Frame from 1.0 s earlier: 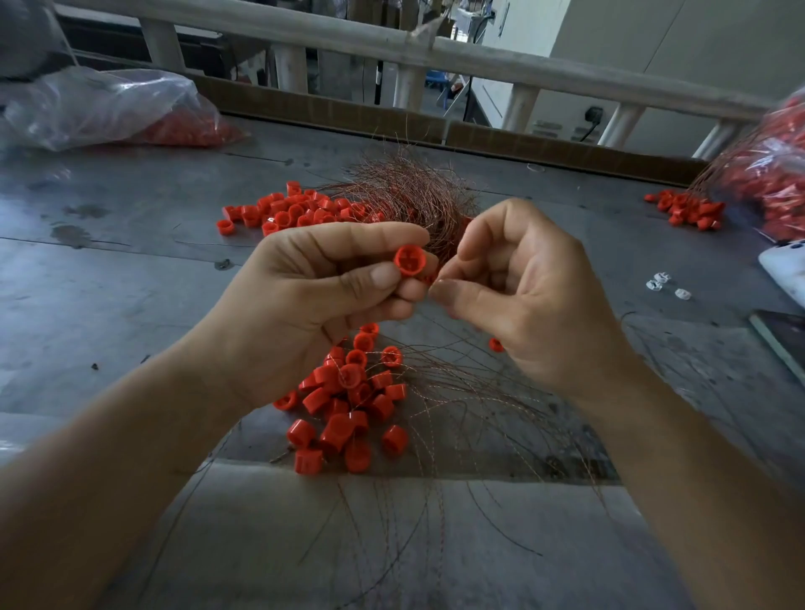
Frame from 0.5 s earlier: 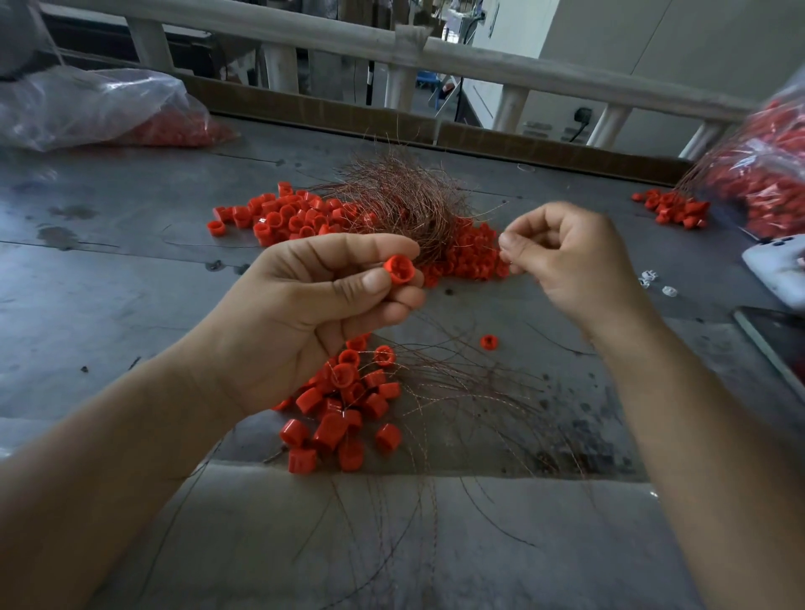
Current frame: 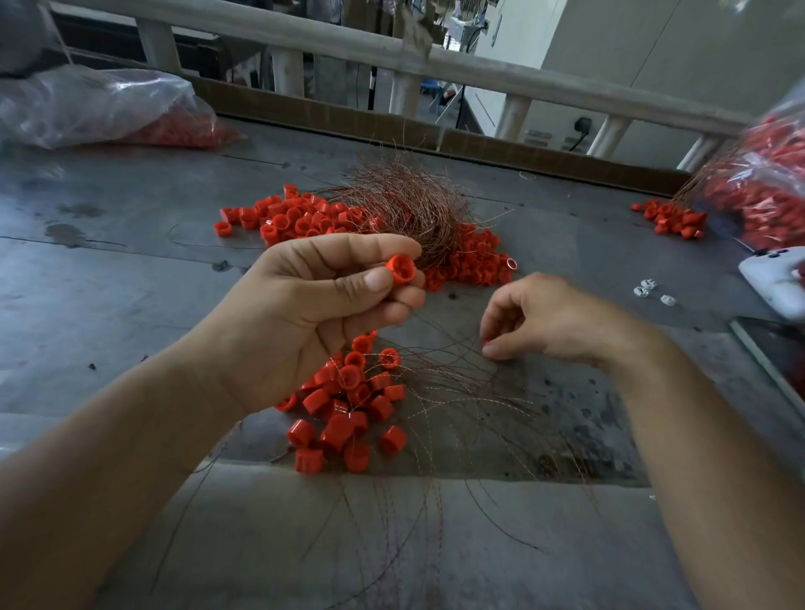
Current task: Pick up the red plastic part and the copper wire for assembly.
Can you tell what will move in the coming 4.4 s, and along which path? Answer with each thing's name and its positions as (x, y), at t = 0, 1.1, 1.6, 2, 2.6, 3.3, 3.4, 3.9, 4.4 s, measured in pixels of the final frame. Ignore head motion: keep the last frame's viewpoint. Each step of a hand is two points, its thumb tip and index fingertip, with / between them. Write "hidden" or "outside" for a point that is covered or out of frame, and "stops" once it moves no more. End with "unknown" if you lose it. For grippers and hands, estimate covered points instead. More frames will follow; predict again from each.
red plastic cap: (400, 269) (407, 288) (402, 291) (403, 295) (403, 299) (408, 300) (410, 304) (412, 307) (369, 273)
small red plastic insert: (487, 342) (427, 272) (410, 286) (407, 292) hidden hidden hidden hidden hidden
thin copper wire strand: hidden hidden hidden hidden hidden hidden hidden (418, 408) (408, 377)
left hand: (383, 294)/(421, 261) (399, 305)/(421, 289) (399, 306)/(418, 293) (402, 311)/(418, 291) (401, 318)/(419, 304) (401, 322)/(425, 305) (397, 326)/(415, 286) (429, 334)/(425, 240) (373, 251)/(401, 215)
right hand: (473, 359)/(482, 344) (412, 301)/(408, 268) (401, 305)/(398, 256) (405, 303)/(405, 253) (398, 309)/(398, 260) (403, 313)/(400, 280) (395, 315)/(379, 264) (392, 314)/(390, 314) (388, 318)/(379, 282)

